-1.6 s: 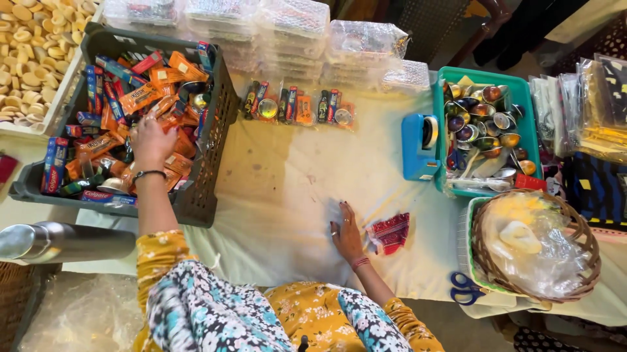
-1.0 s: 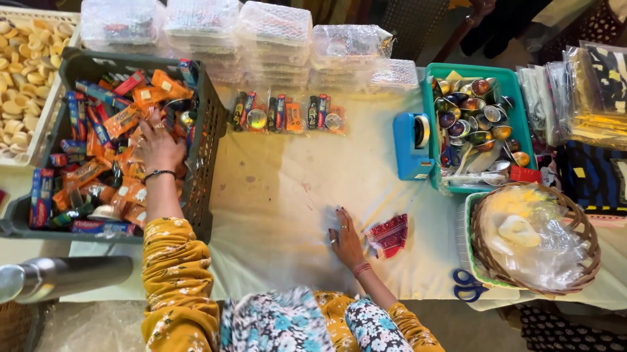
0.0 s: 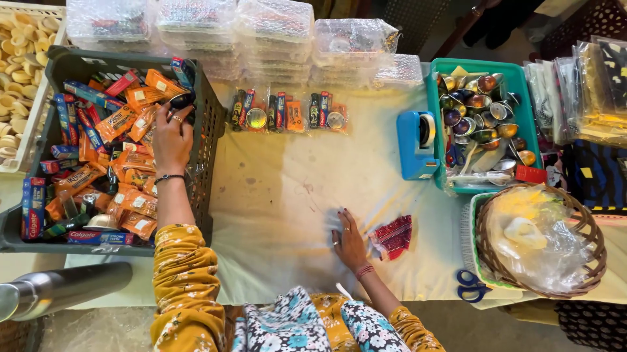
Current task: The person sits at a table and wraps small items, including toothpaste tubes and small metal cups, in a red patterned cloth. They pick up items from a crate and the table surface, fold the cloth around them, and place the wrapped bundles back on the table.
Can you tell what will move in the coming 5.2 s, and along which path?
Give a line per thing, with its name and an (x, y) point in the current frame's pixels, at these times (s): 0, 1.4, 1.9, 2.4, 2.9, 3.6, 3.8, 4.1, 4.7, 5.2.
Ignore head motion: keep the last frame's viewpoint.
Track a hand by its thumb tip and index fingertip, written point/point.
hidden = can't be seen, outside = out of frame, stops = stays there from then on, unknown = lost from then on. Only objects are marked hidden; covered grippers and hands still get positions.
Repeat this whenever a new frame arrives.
orange sachet: hidden hidden hidden hidden hidden hidden hidden hidden (155, 140) (185, 129)
blue toothpaste box and black tube bundle: (180, 102) (177, 111) (297, 177) (316, 201) (317, 202) (315, 223) stops
left hand: (185, 120)/(189, 107) (177, 115)/(168, 114) (277, 187)/(282, 183) (302, 202)/(302, 199) (312, 213)/(298, 199) (158, 157)/(131, 144) (166, 158)/(137, 135) (162, 155)/(146, 141) (154, 147)/(150, 143) (179, 142)/(177, 127)

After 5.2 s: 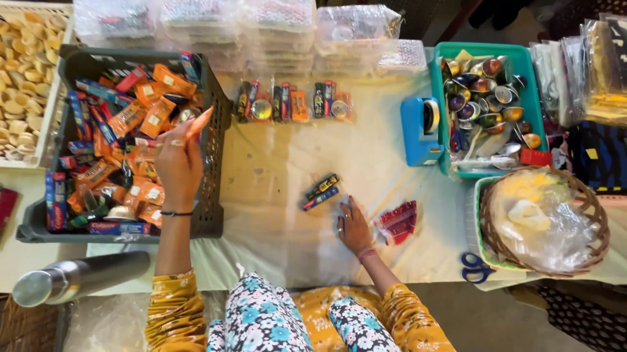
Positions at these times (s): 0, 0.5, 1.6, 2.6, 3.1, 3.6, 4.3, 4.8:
red patterned cloth: (397, 222) (397, 222) (397, 186) (320, 189) (340, 174) (338, 174) (324, 187) (332, 182)
orange sachet: (196, 124) (326, 189) (333, 178) hidden hidden hidden (324, 156) (325, 155)
left hand: (191, 137)/(189, 122) (318, 192)/(322, 192) (322, 173)/(325, 167) (300, 168)/(312, 154) (308, 168)/(332, 156) (305, 167)/(333, 155) (282, 170)/(326, 153) (284, 167)/(323, 157)
right hand: (341, 218)/(342, 204) (341, 218)/(339, 206) (403, 174)/(406, 158) (311, 201)/(312, 169) (327, 191)/(319, 167) (337, 183)/(325, 162) (330, 199)/(315, 177) (320, 208)/(308, 182)

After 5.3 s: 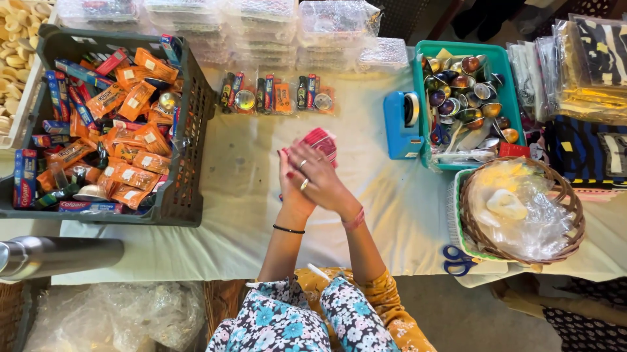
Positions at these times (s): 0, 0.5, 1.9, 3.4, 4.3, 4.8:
red patterned cloth: (318, 147) (301, 148) (315, 147) (295, 149) (311, 142) (317, 148)
orange sachet: hidden hidden hidden hidden (316, 174) (294, 150)
left hand: (273, 151)/(300, 143) (267, 159)/(294, 145) (265, 149)/(308, 139) (267, 152)/(297, 138) (304, 155)/(303, 143) (295, 150)/(286, 140)
right hand: (294, 177)/(289, 152) (287, 176)/(288, 151) (295, 171)/(296, 142) (293, 176)/(282, 151) (319, 153)/(315, 153) (319, 150)/(313, 156)

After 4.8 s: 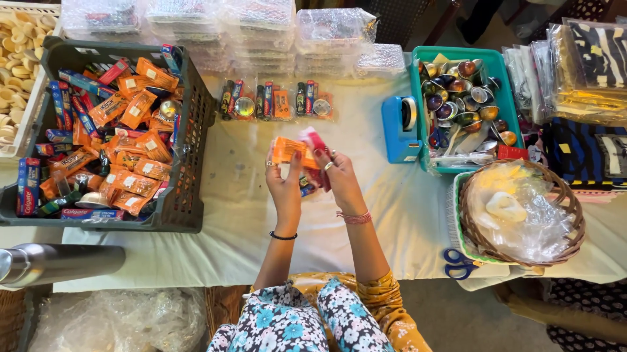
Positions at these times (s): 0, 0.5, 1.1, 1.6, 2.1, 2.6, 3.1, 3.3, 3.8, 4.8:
red patterned cloth: (316, 152) (324, 159) (287, 144) (307, 145) (301, 166) (293, 161) (286, 157) (277, 164) (305, 149) (284, 154)
orange sachet: (293, 154) (293, 161) hidden hidden hidden hidden (285, 175) (301, 151) (292, 177) hidden
left hand: (294, 154)/(286, 145) (291, 154)/(285, 141) (274, 153)/(289, 136) (303, 164)/(310, 149) (282, 162)/(309, 148) (269, 156)/(299, 143) (254, 156)/(289, 148) (252, 155)/(290, 144) (281, 156)/(291, 146) (250, 155)/(287, 146)
right hand: (318, 154)/(312, 160) (329, 149)/(321, 151) (303, 166)/(299, 139) (315, 163)/(313, 132) (300, 164)/(299, 146) (293, 173)/(297, 143) (295, 174)/(291, 148) (290, 182)/(283, 158) (316, 160)/(323, 138) (295, 187)/(280, 160)

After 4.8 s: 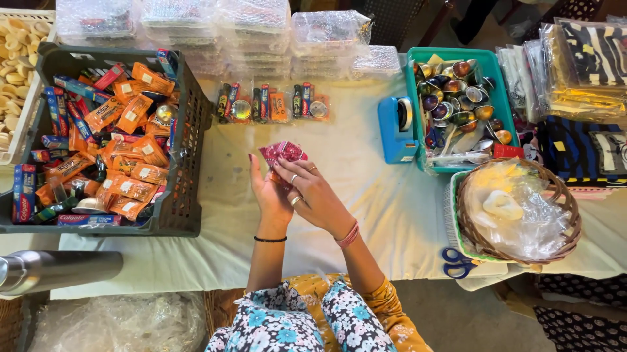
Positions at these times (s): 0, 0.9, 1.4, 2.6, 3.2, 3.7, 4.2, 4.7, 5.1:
red patterned cloth: (283, 156) (298, 163) (308, 155) (304, 146) (301, 156) (299, 134) (319, 158) (322, 161) (329, 154)
orange sachet: hidden (283, 172) (298, 180) hidden (292, 160) (303, 170) (314, 180) (309, 183) (308, 169)
left hand: (249, 158)/(286, 148) (259, 157)/(293, 144) (277, 155)/(304, 144) (289, 162)/(305, 146) (278, 156)/(298, 139) (292, 159)/(303, 143) (306, 166)/(307, 155) (308, 169)/(307, 161) (309, 170)/(301, 161)
right hand: (295, 189)/(279, 162) (302, 172)/(296, 160) (310, 164)/(310, 147) (309, 166)/(307, 144) (308, 172)/(305, 152) (308, 173)/(306, 146) (325, 158)/(324, 157) (328, 161)/(328, 164) (342, 155)/(334, 155)

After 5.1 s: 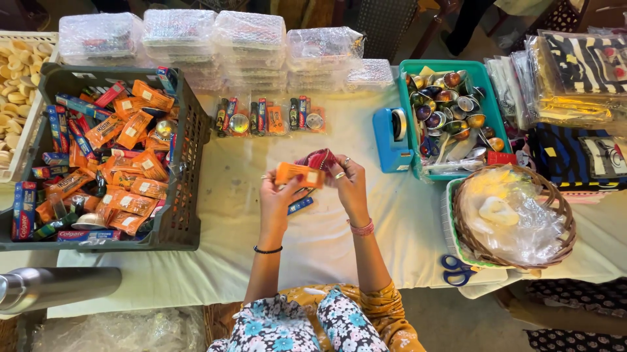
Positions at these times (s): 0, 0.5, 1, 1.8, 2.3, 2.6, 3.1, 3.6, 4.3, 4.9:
red patterned cloth: (318, 161) (313, 167) (314, 169) (292, 169) (275, 172) (282, 164) (277, 162) (302, 151) (275, 165) (291, 154)
orange sachet: (299, 176) (292, 181) (293, 182) (279, 162) hidden hidden hidden hidden (285, 154) (287, 165)
left hand: (300, 178)/(292, 169) (302, 179)/(297, 173) (306, 183)/(295, 174) (285, 171)/(290, 156) (246, 169)/(281, 157) (253, 172)/(287, 155) (253, 171)/(287, 153) (300, 172)/(303, 153) (258, 165)/(283, 158) (275, 172)/(290, 156)
right hand: (331, 162)/(323, 162) (315, 166)/(314, 171) (321, 170)/(321, 167) (311, 181)/(299, 160) (278, 199)/(271, 172) (281, 188)/(281, 157) (278, 187)/(283, 153) (309, 165)/(302, 154) (286, 190)/(280, 164) (287, 178)/(296, 152)

